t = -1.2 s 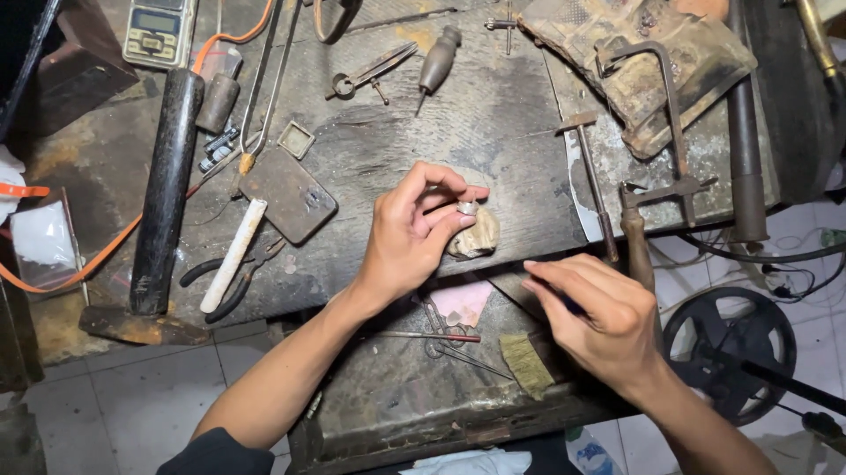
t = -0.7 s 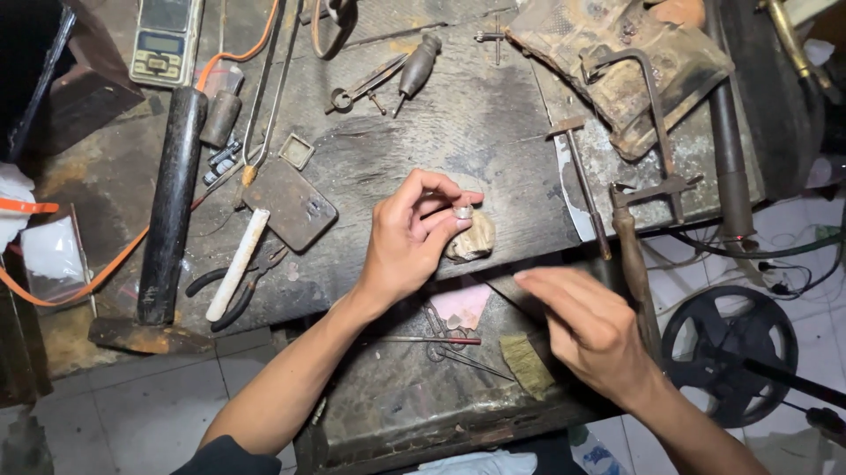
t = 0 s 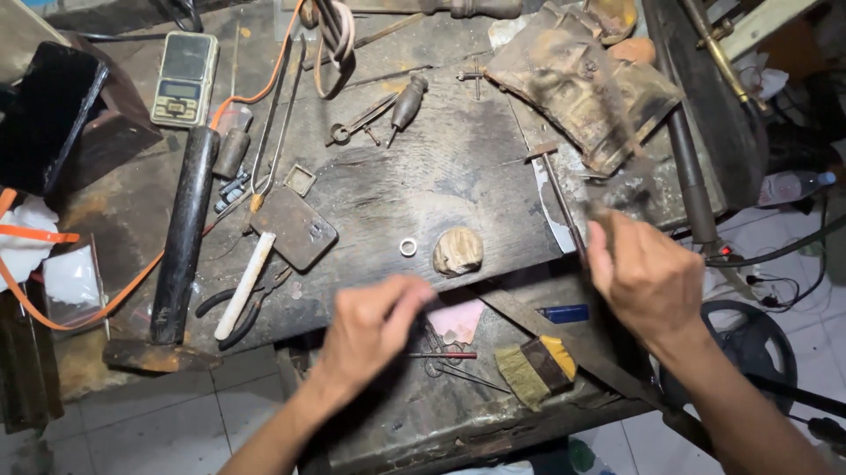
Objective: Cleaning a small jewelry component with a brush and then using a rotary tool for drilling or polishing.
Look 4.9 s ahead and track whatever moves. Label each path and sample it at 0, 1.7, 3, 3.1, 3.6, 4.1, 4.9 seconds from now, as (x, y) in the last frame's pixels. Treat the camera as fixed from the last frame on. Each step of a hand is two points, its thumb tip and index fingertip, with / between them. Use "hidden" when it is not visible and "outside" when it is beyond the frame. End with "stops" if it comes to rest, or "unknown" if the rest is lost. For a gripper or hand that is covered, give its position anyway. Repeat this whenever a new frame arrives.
jeweler's saw with wooden handle: (621, 165) (499, 152) stops
silver rotary handpiece with flexible shaft: hidden hidden hidden (806, 279) (494, 247) (460, 251) (451, 235)
T-shaped chuck key: (473, 77) hidden hidden hidden hidden hidden (467, 147)
small metal mandrel bit: hidden hidden hidden hidden (435, 272) (397, 282) (395, 262)
left hand: (426, 293)/(431, 289) (458, 346)/(464, 322) (466, 356)/(476, 327) (490, 365)/(490, 311) (457, 287)/(446, 252) (415, 278)/(412, 284) (421, 268)/(411, 242)
right hand: (593, 225)/(604, 219) (802, 96)/(771, 128) (830, 212)/(815, 224) (794, 205)/(780, 217) (556, 217)/(565, 207) (506, 37)/(479, 37) (450, 101)/(441, 95)

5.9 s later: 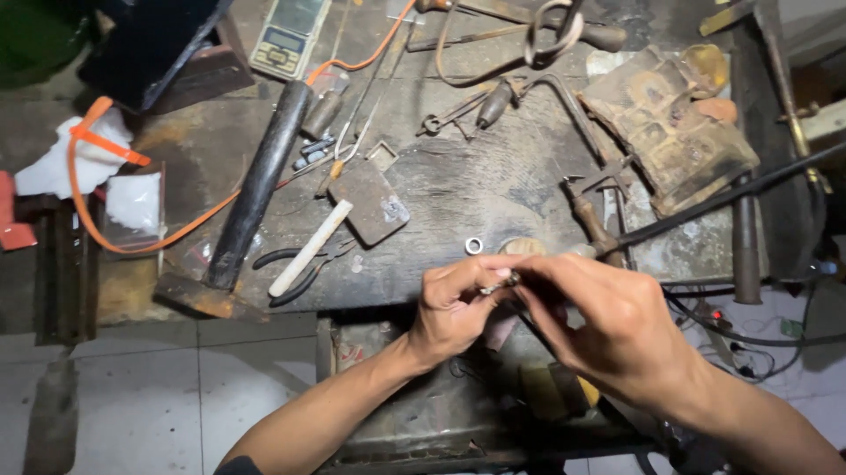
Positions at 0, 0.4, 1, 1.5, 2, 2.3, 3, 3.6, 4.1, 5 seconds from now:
silver rotary handpiece with flexible shaft: (522, 276) (541, 264) (513, 265) (538, 249) (529, 255) (545, 234) (593, 246) (593, 246) (588, 245) (583, 243)
small metal mandrel bit: (489, 289) (490, 289) (480, 276) (469, 258) (447, 258) (440, 248) stops
small hinged metal tin: (369, 202) (369, 202) (369, 202) (369, 202) (369, 202) (369, 202) (385, 207) (383, 208) (373, 209) (381, 210)
black-handled pliers: (307, 265) (307, 265) (307, 265) (307, 265) (307, 265) (307, 265) (307, 265) (307, 265) (307, 265) (343, 254)
left hand: (515, 288)/(502, 290) (511, 287)/(499, 288) (503, 272)/(496, 265) (489, 257)/(478, 265) (458, 251)/(465, 256) (459, 262)/(442, 244) (398, 241)/(411, 220) (416, 225)/(414, 195) (333, 136)/(338, 100) (348, 254)/(335, 233)
right hand: (521, 293)/(506, 264) (522, 282)/(519, 266) (545, 276)/(518, 273) (550, 261)/(502, 238) (538, 259)/(516, 250) (552, 239)/(535, 224) (558, 242)/(532, 222) (559, 241)/(531, 220) (577, 249)/(530, 217) (560, 240)/(526, 219)

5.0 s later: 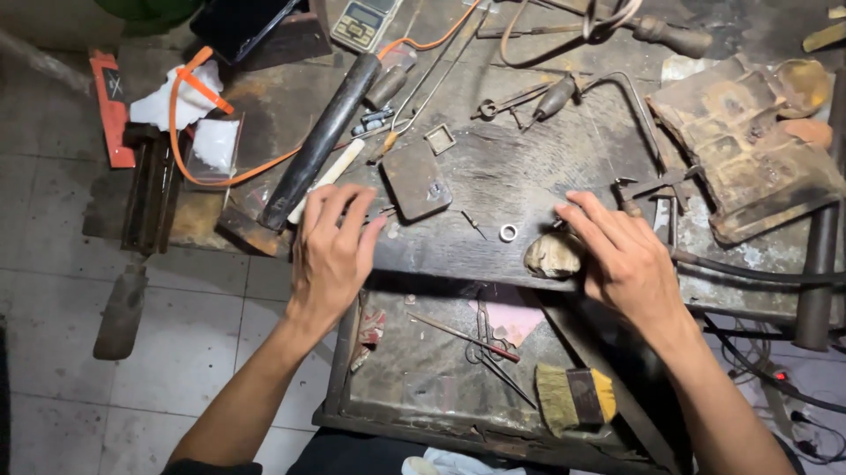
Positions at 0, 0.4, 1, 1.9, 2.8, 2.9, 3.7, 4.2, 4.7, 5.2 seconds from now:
silver rotary handpiece with flexible shaft: (619, 243) (615, 239) (616, 242) (612, 240) (615, 244) (613, 242) (633, 239) (594, 221) (574, 208) (570, 204)
thin drill bit: hidden hidden hidden hidden hidden hidden (549, 213) (555, 205) (547, 201) (545, 196)
black-handled pliers: (379, 214) (379, 231) stops
hammer with black handle: (313, 153) (313, 153) (328, 128) (297, 142) (302, 121) (303, 129) stops
left hand: (384, 216)/(375, 194) (363, 203)/(350, 172) (344, 168)/(357, 163) (297, 181)/(274, 147) (292, 158)/(295, 167) (305, 171)/(304, 166) (551, 206)/(556, 204) (546, 196)/(545, 202) (533, 197)/(527, 202) (531, 194)/(519, 202)
right hand: (596, 238)/(562, 210) (596, 239)/(562, 206) (591, 239)/(563, 211) (604, 258)/(561, 204) (597, 262)/(562, 204) (602, 269)/(563, 205) (615, 248)/(622, 206) (601, 220)/(591, 209) (585, 229)/(580, 194) (642, 226)/(585, 181)

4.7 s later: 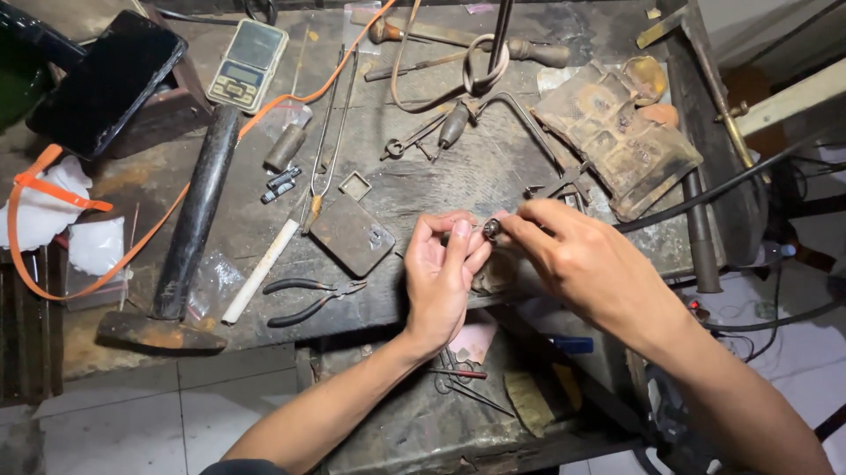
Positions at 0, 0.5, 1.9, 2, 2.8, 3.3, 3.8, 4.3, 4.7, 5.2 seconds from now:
left hand: (461, 226)/(456, 232) (458, 225)/(449, 235) (482, 236)/(475, 212) (485, 234)/(477, 218) (485, 240)/(479, 222) (488, 243)/(482, 227) (495, 248)/(483, 229) (498, 248)/(490, 235) (503, 251)/(491, 223) (500, 250)/(490, 236)
right hand: (515, 248)/(502, 217) (562, 233)/(503, 203) (562, 231)/(487, 191) (533, 248)/(512, 234) (549, 240)/(501, 214) (570, 249)/(505, 221) (566, 252)/(515, 226) (569, 255)/(514, 227) (557, 257)/(518, 231) (597, 253)/(521, 218)

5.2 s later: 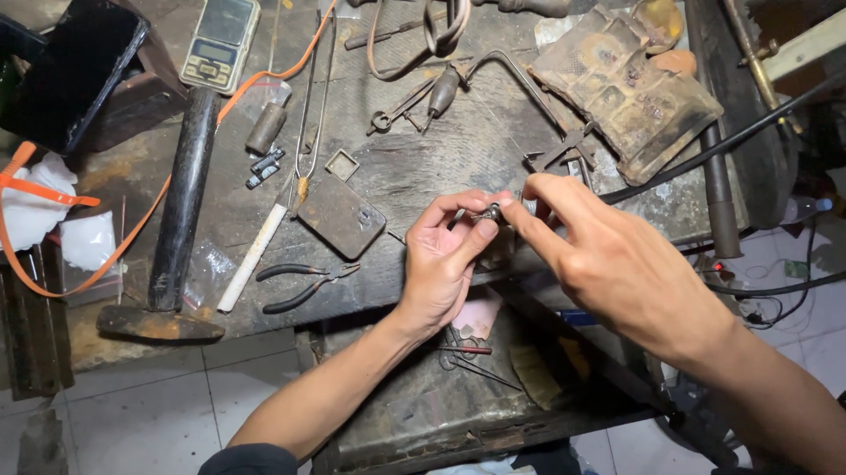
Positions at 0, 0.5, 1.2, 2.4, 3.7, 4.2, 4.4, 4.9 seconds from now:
silver rotary handpiece with flexible shaft: (497, 211) (498, 212) (506, 221) (501, 222) (478, 208) (507, 215) (527, 216) (555, 275)
T-shaped chuck key: hidden (515, 194) (518, 213) hidden hidden (482, 188) (461, 198) (461, 198)
thin drill bit: (473, 216) (474, 218) (484, 228) (481, 229) hidden hidden hidden (488, 304)
left hand: (491, 227)/(480, 212) (492, 227)/(478, 213) (498, 235)/(482, 244) (501, 230)/(482, 241) (469, 215)/(459, 220) (485, 218)/(471, 219) (484, 222)/(470, 223) (472, 313)/(468, 314)
right hand: (598, 224)/(512, 191) (535, 247)/(522, 207) (553, 214)/(550, 230) (539, 223)/(538, 234) (485, 202)/(489, 203) (514, 178)/(507, 155) (543, 264)/(548, 289) (526, 292)/(537, 266)

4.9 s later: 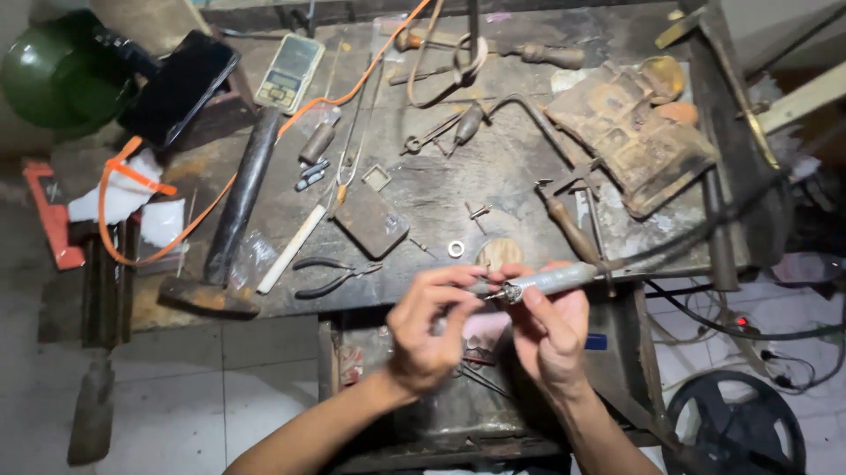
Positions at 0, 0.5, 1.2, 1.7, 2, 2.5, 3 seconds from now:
silver rotary handpiece with flexible shaft: (553, 280) (572, 277) (568, 285) (566, 285) (571, 283) (570, 283) (575, 288)
thin drill bit: (490, 297) (513, 285) (505, 303) (503, 303) (508, 299) (506, 299) (507, 292)
small hinged metal tin: (371, 220) (378, 223) (369, 213) (343, 216) stops
white rectangular stick: (292, 248) (292, 248) (292, 248) (292, 248) (291, 229) (278, 230) (394, 261)
left hand: (475, 299)/(471, 298) (397, 245)/(390, 212) (406, 235)/(406, 217) (371, 246)/(379, 223) (296, 233)/(292, 209) (277, 241)/(274, 231) (403, 284)/(395, 257)
right hand: (526, 293)/(538, 272) (537, 280)/(581, 259) (534, 296)/(565, 272) (532, 295)/(564, 271) (540, 292)/(570, 270) (535, 290)/(571, 265) (538, 290)/(576, 272)

